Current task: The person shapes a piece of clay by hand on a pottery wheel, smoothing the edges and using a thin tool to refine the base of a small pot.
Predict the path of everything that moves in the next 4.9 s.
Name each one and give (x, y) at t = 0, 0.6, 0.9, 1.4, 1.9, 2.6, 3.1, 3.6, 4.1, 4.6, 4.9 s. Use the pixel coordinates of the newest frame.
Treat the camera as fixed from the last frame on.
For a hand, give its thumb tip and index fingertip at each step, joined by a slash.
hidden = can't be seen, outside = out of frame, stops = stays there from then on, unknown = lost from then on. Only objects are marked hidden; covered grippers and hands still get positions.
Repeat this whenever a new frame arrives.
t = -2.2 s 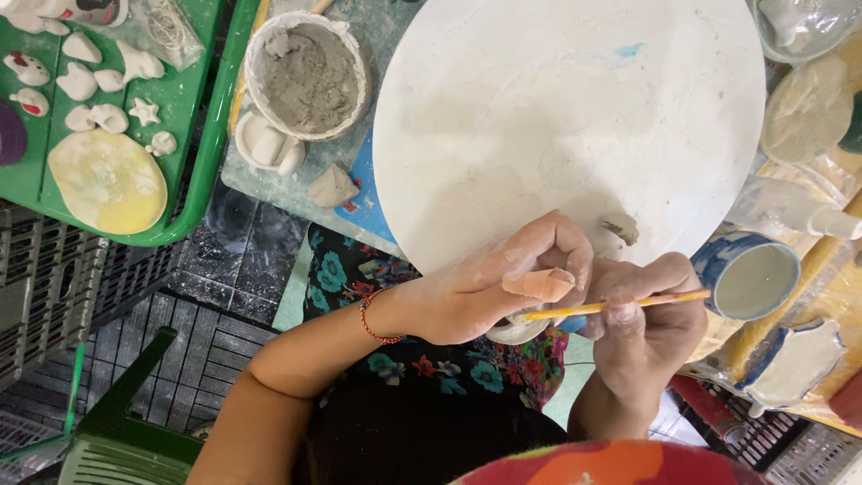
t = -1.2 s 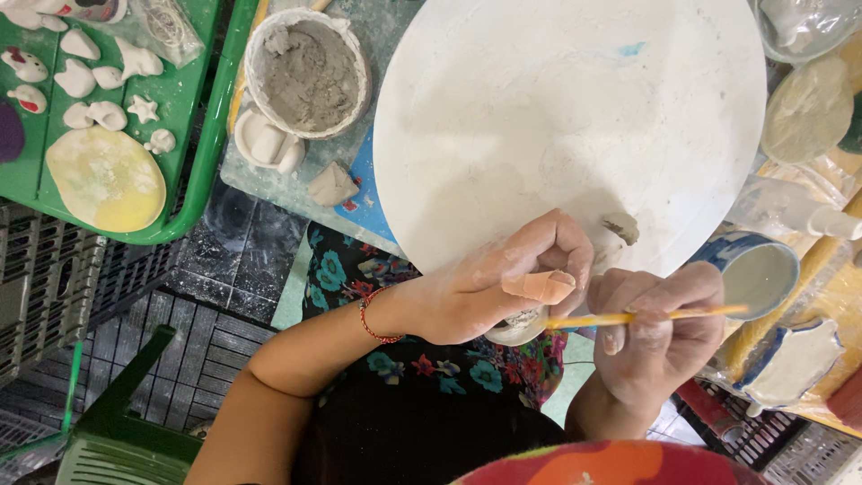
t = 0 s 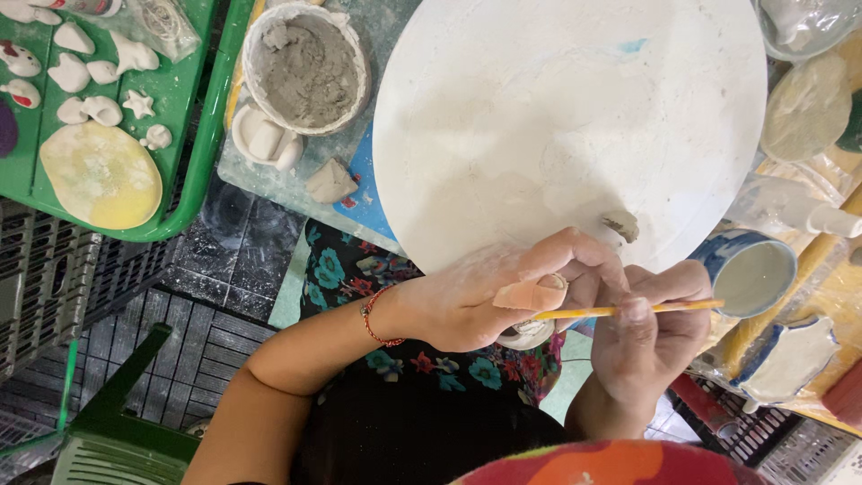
small grey clay pot: (528, 327) (529, 329) (526, 335) (569, 280) (577, 283) (563, 261) (541, 274) (539, 305) (544, 314) (534, 317) (537, 317)
thin yellow brush: (622, 310) (641, 320) (622, 324) (805, 363) (763, 321) (639, 307) (633, 293) (660, 281) (637, 349) (634, 330) (629, 359)
left hand: (556, 297)/(599, 291) (560, 294)/(606, 286) (565, 295)/(614, 290) (564, 326)/(607, 234) (581, 310)/(618, 251) (545, 255)/(601, 195) (511, 213)/(533, 254) (558, 238)/(549, 289) (568, 250)/(554, 296) (570, 250)/(542, 303) (572, 258)/(546, 303)
right hand: (640, 292)/(648, 295) (660, 309)/(661, 317) (647, 312)/(653, 313) (838, 385)/(799, 375) (777, 312)/(773, 318) (661, 317)/(653, 320) (649, 296)/(650, 302) (691, 304)/(676, 308) (679, 357)/(659, 345) (672, 332)/(653, 328) (665, 367)/(659, 356)

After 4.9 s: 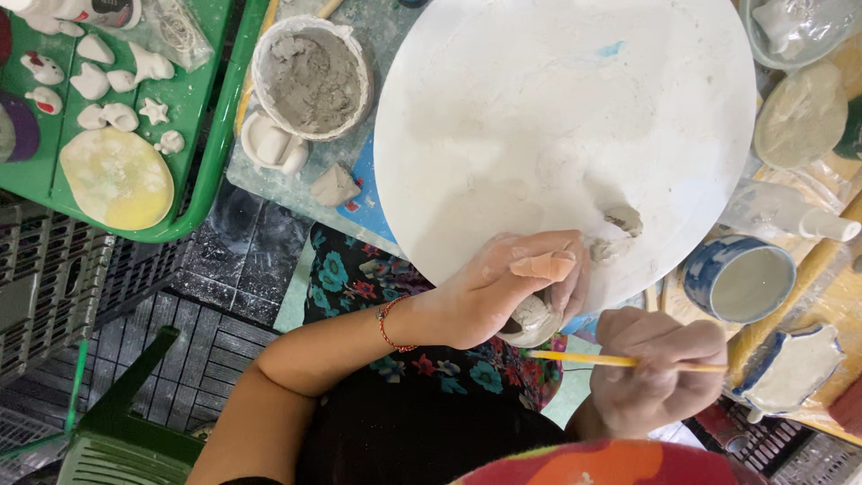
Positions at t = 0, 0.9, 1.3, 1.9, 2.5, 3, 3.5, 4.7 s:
small grey clay pot: (529, 318) (522, 319) (517, 322) (516, 322) (511, 325) stops
thin yellow brush: (622, 361) (609, 324) (663, 304) (623, 313) (629, 292) (657, 298) (661, 306) (631, 306)
left hand: (562, 260)/(539, 304) (560, 265)/(552, 294) (556, 271)/(562, 281) (554, 275)/(562, 282) (560, 276)/(563, 294) (558, 282)/(559, 292) (554, 280)/(561, 283) (549, 293)/(569, 274)
right hand: (658, 368)/(653, 358) (641, 317)/(624, 323) (698, 296)/(678, 308) (649, 295)/(643, 312) (654, 275)/(649, 282) (685, 288)/(671, 301) (691, 295)/(676, 308) (654, 300)/(651, 302)

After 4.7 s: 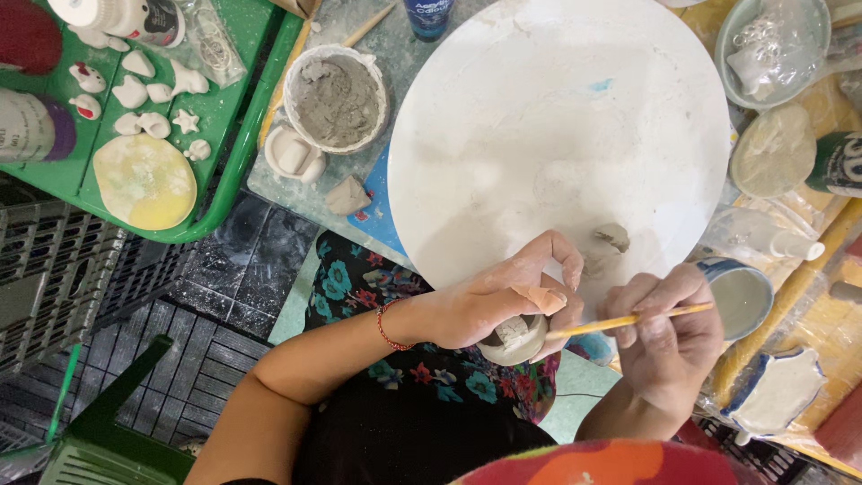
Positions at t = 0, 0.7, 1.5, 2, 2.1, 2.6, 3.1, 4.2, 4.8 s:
small grey clay pot: (513, 337) (515, 338) (547, 312) (549, 310) (551, 311) (550, 314) (549, 321) (559, 320) (567, 337)
thin yellow brush: (625, 321) (670, 340) (636, 321) (608, 302) (608, 299) (611, 295) (663, 319) (658, 382) (609, 367)
left hand: (550, 302)/(568, 287) (553, 302)/(560, 293) (558, 266)/(557, 255) (564, 265)/(561, 253) (565, 266)/(563, 252) (565, 266)/(564, 255) (563, 272)/(563, 262) (574, 275)/(575, 261) (596, 299)/(591, 284)
right hand: (646, 315)/(643, 317) (708, 335)/(695, 340) (651, 339)/(656, 339) (622, 317)/(627, 313) (624, 314)/(628, 312) (616, 302)/(634, 307) (671, 344)/(654, 331) (669, 376)/(654, 386) (627, 372)/(640, 367)

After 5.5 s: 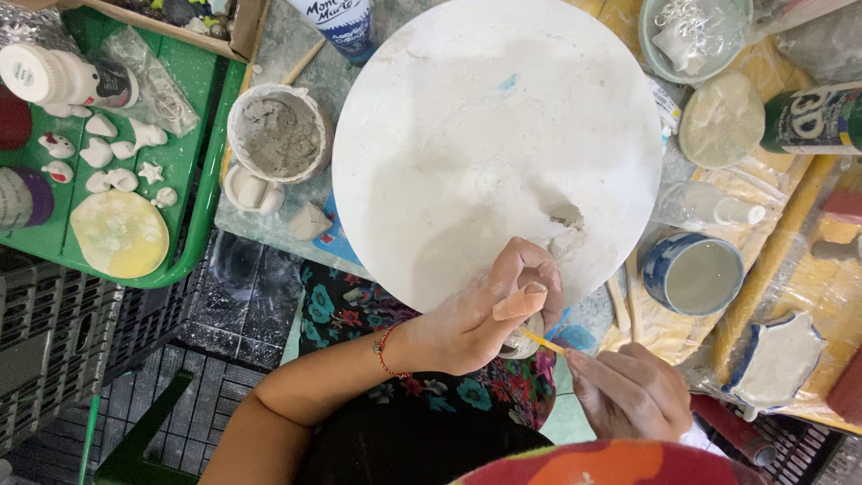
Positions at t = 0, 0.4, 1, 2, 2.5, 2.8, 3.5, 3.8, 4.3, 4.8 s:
thin yellow brush: (566, 353) (567, 363) (568, 359) (576, 360) (559, 360) (572, 353) (554, 362) (570, 370) (572, 374) (565, 376)
right hand: (564, 357)/(587, 354) (566, 364)/(588, 366) (573, 362)/(588, 358) (569, 365)/(586, 359) (564, 359)/(575, 351) (575, 350)/(590, 346) (554, 358)/(572, 359) (573, 367)/(586, 366) (574, 373)/(594, 374) (569, 376)/(587, 380)

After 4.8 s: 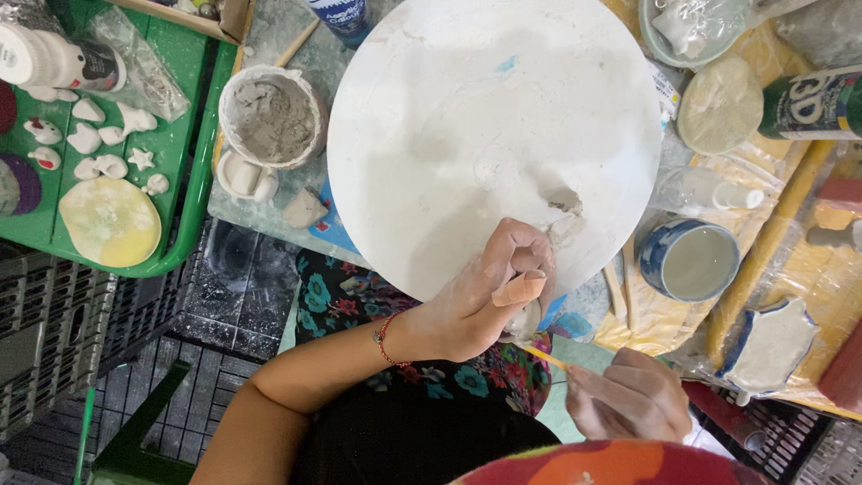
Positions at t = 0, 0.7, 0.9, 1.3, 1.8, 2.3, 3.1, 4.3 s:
thin yellow brush: (563, 365) (569, 358) (575, 364) (582, 354) (588, 359) (566, 344) (583, 348) (583, 345)
right hand: (567, 365)/(586, 369) (567, 353)/(587, 357) (576, 357)/(597, 364) (578, 348)/(596, 350) (593, 362)/(608, 356) (565, 340)/(580, 331) (588, 343)/(609, 343) (583, 340)/(606, 338)

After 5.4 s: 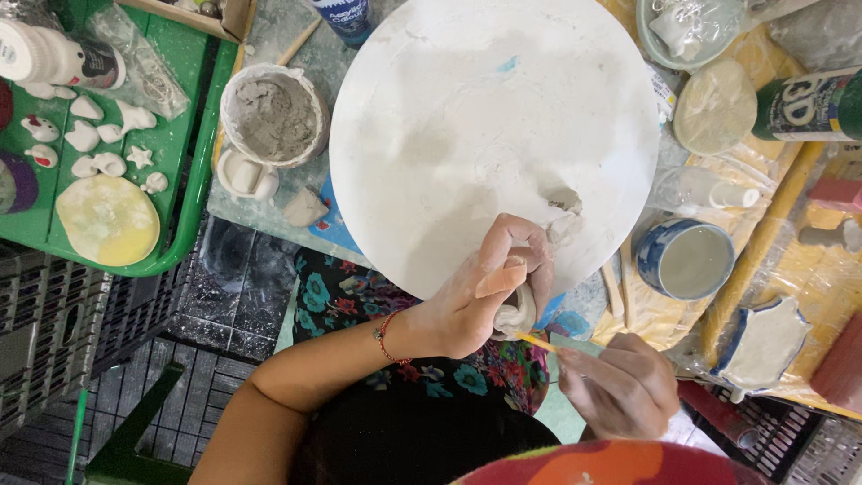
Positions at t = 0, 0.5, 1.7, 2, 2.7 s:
thin yellow brush: (562, 352) (554, 346) (566, 349) (584, 347) (571, 344)
left hand: (521, 263)/(541, 255) (523, 267)/(544, 256) (503, 281)/(550, 260) (501, 272)/(551, 258) (500, 270)/(548, 255)
right hand: (552, 354)/(578, 353) (559, 345)/(571, 334) (575, 355)/(585, 334) (584, 347)/(602, 328) (571, 338)/(583, 330)

